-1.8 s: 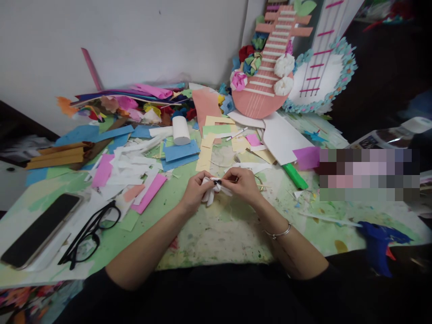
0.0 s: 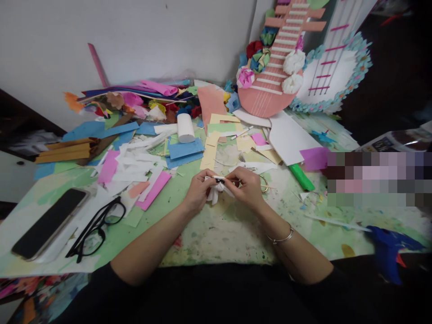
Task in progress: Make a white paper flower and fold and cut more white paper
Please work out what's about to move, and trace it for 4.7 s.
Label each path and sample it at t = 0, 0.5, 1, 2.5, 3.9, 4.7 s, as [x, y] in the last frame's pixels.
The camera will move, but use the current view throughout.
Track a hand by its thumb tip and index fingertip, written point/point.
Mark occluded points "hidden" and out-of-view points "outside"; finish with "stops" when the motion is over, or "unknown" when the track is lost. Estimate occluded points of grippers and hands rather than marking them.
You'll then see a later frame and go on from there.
white paper flower: [216, 189] [217, 188] [219, 181] [216, 174] stops
thin wooden stick: [223, 178] [223, 178] [231, 175] [232, 167] [237, 175] [250, 165]
left hand: [219, 182]/[215, 181] [220, 181]/[216, 179] [225, 191]/[221, 174] [217, 178]/[212, 169] [222, 179]/[216, 170] [219, 174]/[217, 163]
right hand: [224, 178]/[227, 184] [224, 178]/[226, 184] [230, 174]/[228, 177] [242, 167]/[235, 168] [229, 177]/[225, 176] [239, 169]/[237, 169]

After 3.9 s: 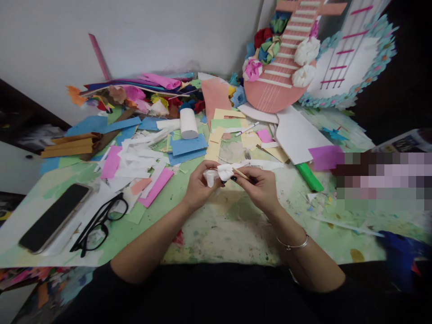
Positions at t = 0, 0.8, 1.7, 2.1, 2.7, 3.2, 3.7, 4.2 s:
thin wooden stick: [242, 175] [256, 163] [249, 163] [253, 158] [238, 159] [230, 169] [233, 163] [237, 158]
left hand: [226, 178]/[220, 168] [223, 173]/[221, 161] [222, 177]/[217, 157] [228, 187]/[222, 163] [216, 176]/[216, 164] [217, 181]/[220, 165] [220, 182]/[220, 164] [218, 176]/[210, 161]
right hand: [233, 176]/[230, 175] [244, 168]/[242, 167] [238, 171]/[239, 170] [244, 166]/[244, 166] [234, 172]/[230, 170] [228, 175]/[225, 174] unknown

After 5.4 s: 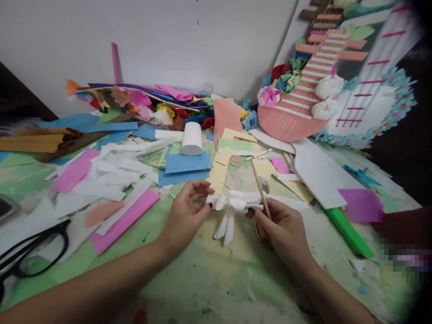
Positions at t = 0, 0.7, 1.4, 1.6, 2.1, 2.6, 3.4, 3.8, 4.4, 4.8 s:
white paper flower: [232, 206] [238, 190] [166, 148] [153, 144] [156, 153] [152, 161] stops
thin wooden stick: [261, 190] [268, 186] [226, 203] [240, 183] [273, 174] [287, 186] stops
white tissue paper roll: [192, 139] [192, 139] [192, 139] [192, 139] [192, 139] [192, 139] [194, 137] [216, 138] [231, 201] [250, 215]
left hand: [216, 204]/[209, 186] [220, 206]/[216, 199] [173, 164]/[171, 156] [153, 157]/[154, 149] [148, 156]/[150, 151] [199, 148]/[200, 147] [206, 142]/[193, 126] [216, 142]/[216, 135] [219, 211]/[243, 196] [232, 219]/[248, 197]
right hand: [251, 208]/[251, 216] [255, 203]/[255, 212] [241, 224]/[237, 220] [262, 208]/[253, 195] [290, 194]/[281, 177] [255, 207]/[246, 204] [259, 201]/[247, 204] [267, 201]/[258, 189] [259, 241]/[234, 214] [251, 229]/[248, 188]

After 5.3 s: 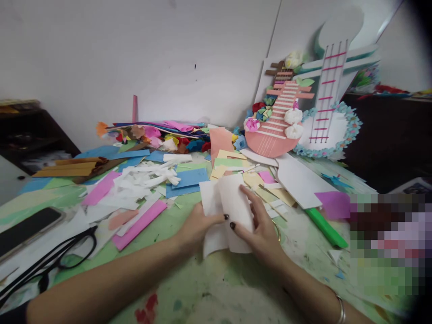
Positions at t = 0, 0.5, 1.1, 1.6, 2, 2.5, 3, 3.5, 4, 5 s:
white tissue paper roll: [236, 212] [252, 215] [261, 212] [260, 213] [253, 217] [254, 217] [264, 222] [254, 226] [261, 218] [263, 215]
left hand: [232, 213]/[228, 197] [206, 178]/[201, 191] [197, 176]/[189, 190] [201, 185]/[189, 196] [229, 218]/[221, 188] [236, 233]/[226, 198] [223, 199]/[225, 189] [226, 200]/[220, 201] [182, 198]/[179, 201] [229, 235]/[222, 199]
right hand: [236, 222]/[239, 189] [252, 201]/[244, 196] [255, 193]/[259, 185] [251, 195]/[260, 187] [242, 201]/[254, 189] [245, 199]/[256, 185] [260, 197]/[257, 188] [261, 198]/[240, 200] [252, 207]/[253, 197] [257, 207]/[263, 188]

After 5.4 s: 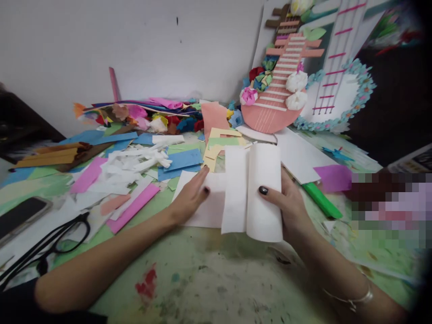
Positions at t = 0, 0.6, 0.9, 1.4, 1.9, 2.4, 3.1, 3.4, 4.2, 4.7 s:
white tissue paper roll: [265, 193] [253, 202] [253, 196] [256, 195] [253, 194] [247, 192] [199, 111] [195, 125] [205, 124] [209, 128]
stack of white tissue sheets: [203, 202] [203, 202] [203, 202] [203, 202] [203, 202] [203, 202] [203, 202] [203, 202] [194, 193] [191, 196]
left hand: [216, 186]/[214, 169] [206, 175]/[197, 151] [182, 185]/[192, 171] [183, 187]/[185, 186] [204, 181]/[196, 161] [226, 211]/[217, 178] [202, 180]/[202, 174] [201, 180]/[198, 171] [195, 166]/[194, 160] [195, 169]/[195, 167]
right hand: [257, 188]/[261, 162] [253, 188]/[244, 180] [250, 186]/[247, 173] [248, 189]/[256, 172] [251, 188]/[257, 169] [254, 190]/[258, 160] [203, 125]/[207, 105] [197, 141]/[202, 124] [207, 142]/[213, 124] [237, 156]/[237, 145]

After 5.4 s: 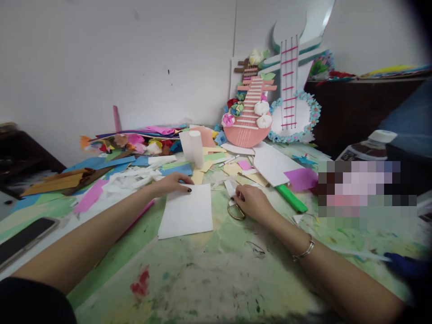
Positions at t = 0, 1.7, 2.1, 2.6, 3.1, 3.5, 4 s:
stack of white tissue sheets: [187, 211] [189, 200] [189, 200] [189, 198] [198, 193] [198, 204] [196, 202]
gold-handled scissors: [236, 208] [236, 208] [236, 208] [236, 208] [236, 208] [236, 208] [229, 198]
wide white paper strip: [231, 189] hidden [272, 166] stops
narrow white paper strip: [242, 198] [242, 198] [242, 198] [245, 189] [254, 184] [261, 180] [261, 180]
left hand: [192, 190]/[193, 187] [193, 187]/[189, 184] [191, 187]/[187, 183] [191, 185]/[190, 180] [202, 172]/[201, 169] [199, 181]/[199, 178] [196, 183]/[197, 184]

